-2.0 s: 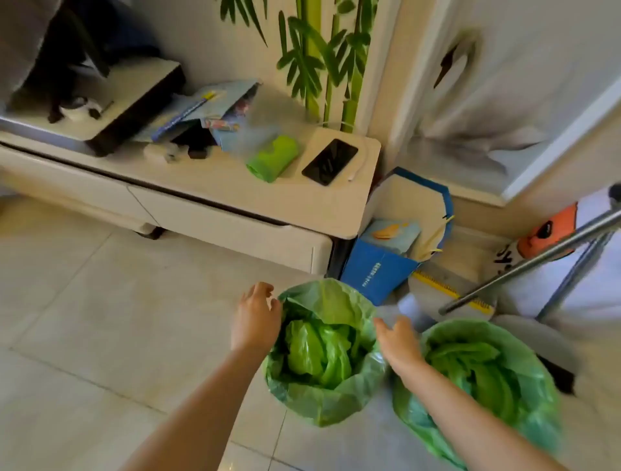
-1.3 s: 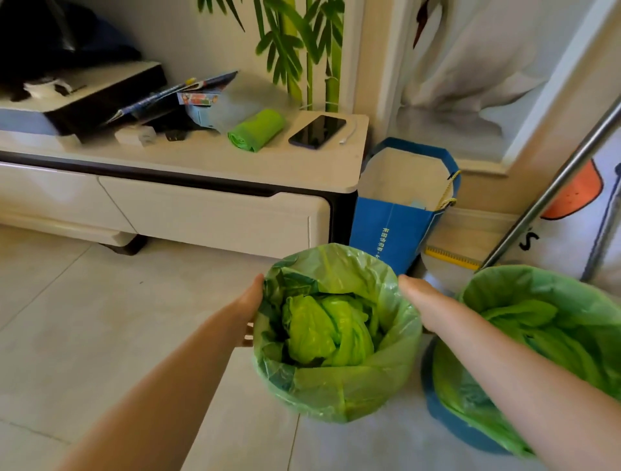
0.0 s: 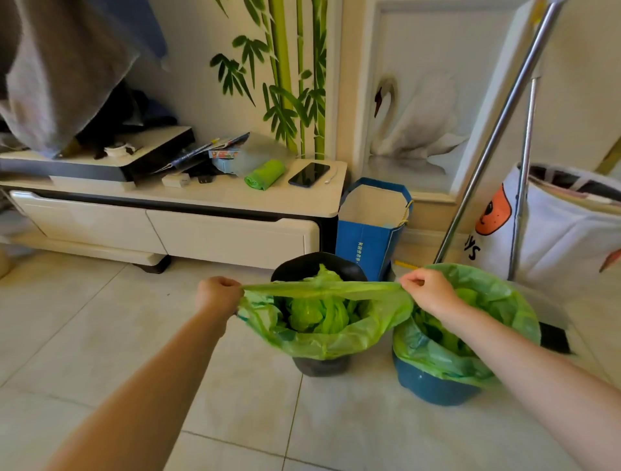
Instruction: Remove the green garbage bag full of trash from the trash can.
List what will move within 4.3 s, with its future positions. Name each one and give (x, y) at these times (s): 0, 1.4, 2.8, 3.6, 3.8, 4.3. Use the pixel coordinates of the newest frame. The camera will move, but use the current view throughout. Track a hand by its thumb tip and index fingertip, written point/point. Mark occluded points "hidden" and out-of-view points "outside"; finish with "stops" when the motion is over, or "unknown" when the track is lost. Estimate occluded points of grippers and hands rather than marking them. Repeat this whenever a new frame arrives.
green drawstring garbage bag: (323, 313) (325, 300) (341, 247) hidden outside (337, 420)
left hand: (238, 292)/(240, 289) (243, 286)/(253, 282) (233, 166)/(249, 156) (276, 269)/(292, 286) (294, 332)/(298, 347) (244, 298)/(256, 301)
right hand: (402, 280)/(401, 280) (410, 282)/(399, 277) (430, 143)/(411, 150) (463, 298)/(495, 332) (425, 363)/(461, 377) (404, 311)/(403, 326)

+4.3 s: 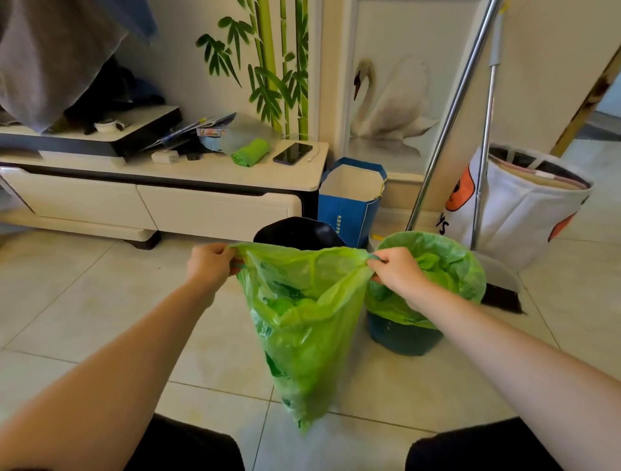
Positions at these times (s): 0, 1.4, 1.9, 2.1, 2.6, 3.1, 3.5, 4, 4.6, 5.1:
green drawstring garbage bag: (303, 320) (298, 324) (310, 336) stops
green drawstring garbage bag: (429, 275) (429, 275) (429, 275) (431, 275) (433, 268) (448, 260) (441, 263) (451, 248) (493, 193) (500, 219)
left hand: (231, 252)/(242, 254) (368, 263)/(369, 256) (368, 273)/(364, 284) (372, 273)/(369, 288) (375, 264)/(370, 265) (396, 258)/(396, 249) (356, 260)/(357, 255) (380, 234)/(392, 230) (391, 160)/(407, 145) (382, 143)/(401, 125)
right hand: (368, 260)/(368, 273) (459, 261)/(457, 259) (482, 290)/(487, 306) (471, 282)/(470, 301) (481, 279)/(483, 277) (487, 265)/(481, 259) (501, 276)/(517, 274) (513, 232)/(502, 226) (587, 153)/(580, 137) outside

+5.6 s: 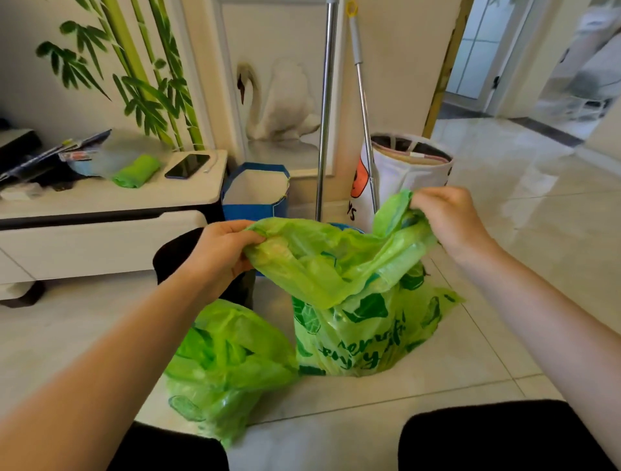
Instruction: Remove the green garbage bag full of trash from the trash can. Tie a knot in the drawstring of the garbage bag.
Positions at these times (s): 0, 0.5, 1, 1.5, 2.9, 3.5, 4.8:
green drawstring garbage bag: (354, 296) (340, 332) (353, 342) (350, 334) (357, 351) (345, 342) (349, 347)
left hand: (262, 238)/(275, 233) (257, 305)/(265, 301) (270, 309)/(265, 314) (271, 306)/(270, 306) (345, 394)/(350, 369) (339, 356)/(332, 347) (294, 355)/(306, 350)
right hand: (410, 202)/(411, 219) (417, 276)/(409, 284) (411, 306)/(412, 298) (423, 264)/(425, 278) (349, 316)/(353, 317) (343, 286)/(355, 286) (347, 267)/(344, 263)

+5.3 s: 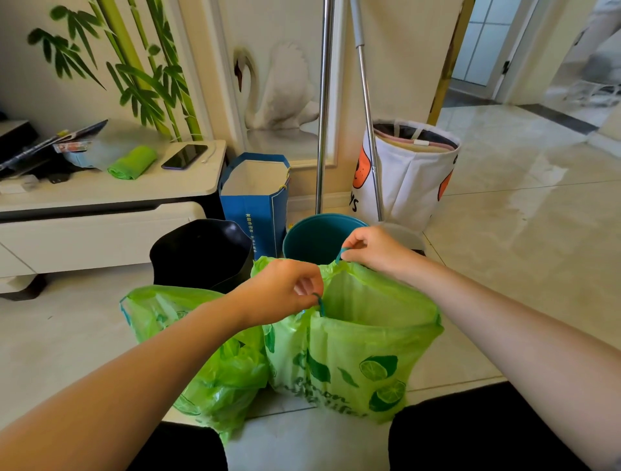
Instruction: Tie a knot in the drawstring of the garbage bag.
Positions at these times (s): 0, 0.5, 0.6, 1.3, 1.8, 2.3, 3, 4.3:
green drawstring garbage bag: (349, 340) (345, 345) (345, 341) (331, 371) (333, 364) (351, 377) (335, 361) (345, 358)
left hand: (316, 300)/(318, 299) (305, 231)/(301, 232) (285, 206)/(291, 209) (299, 212)/(304, 206) (332, 312)/(335, 257) (365, 288)/(361, 287) (327, 266)/(326, 264) (331, 260)/(338, 267)
right hand: (341, 256)/(341, 253) (347, 192)/(345, 193) (352, 187)/(349, 188) (313, 217)/(310, 220) (321, 215)/(315, 198) (302, 203)/(294, 200) (364, 162)/(356, 158) (366, 168)/(359, 166)

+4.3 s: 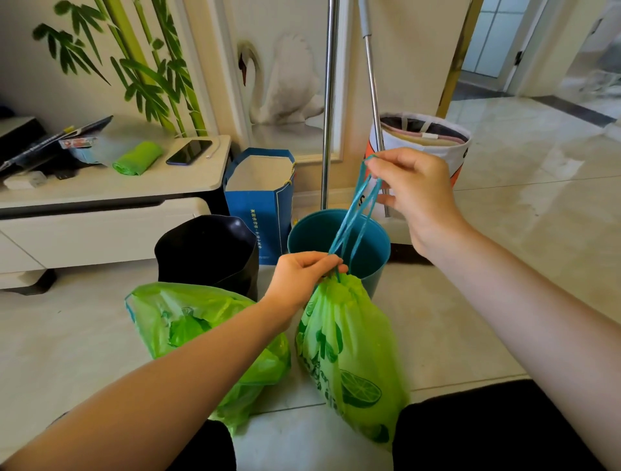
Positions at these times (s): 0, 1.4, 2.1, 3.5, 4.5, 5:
green drawstring garbage bag: (349, 357) (346, 376) (343, 370) (316, 383) (314, 383) (316, 395)
left hand: (335, 257)/(343, 264) (345, 276)/(346, 299) (323, 260)/(334, 269) (314, 277)/(303, 277) (298, 277)/(295, 274) (289, 313)/(292, 309)
right hand: (373, 161)/(365, 159) (329, 260)/(336, 210) (335, 281)/(345, 282) (313, 281)/(305, 276) (310, 256)/(306, 257) (342, 277)/(361, 284)

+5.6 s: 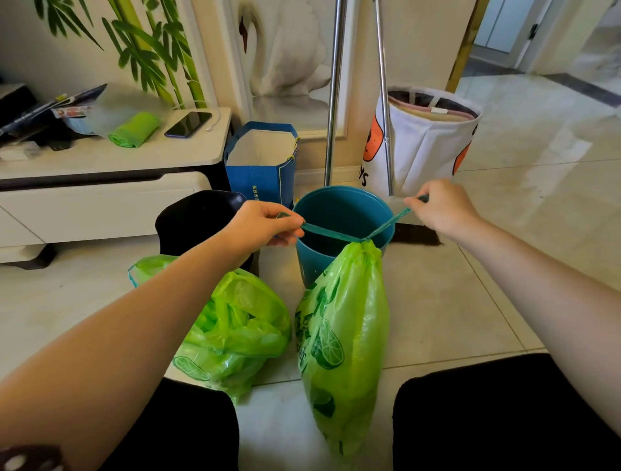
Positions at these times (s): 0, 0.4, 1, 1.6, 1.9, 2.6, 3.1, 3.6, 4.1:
green drawstring garbage bag: (233, 328) (233, 328) (233, 328) (211, 320) (210, 319) (209, 315) (206, 318) (204, 316) (195, 317)
green drawstring garbage bag: (344, 342) (351, 350) (338, 356) stops
left hand: (300, 221)/(303, 225) (297, 256)/(294, 262) (207, 266)/(217, 267) (142, 296)/(134, 301) (130, 293)/(133, 296) (118, 264)/(119, 270) (120, 267)/(122, 275) (117, 263)/(118, 269) (84, 229)/(87, 238)
right hand: (405, 197)/(417, 211) (394, 219)/(408, 226) (298, 238)/(300, 248) (249, 286)/(266, 276) (258, 303)/(267, 297) (285, 295)/(290, 289) (268, 284)/(278, 280) (295, 295)/(296, 298) (270, 221)/(265, 214)

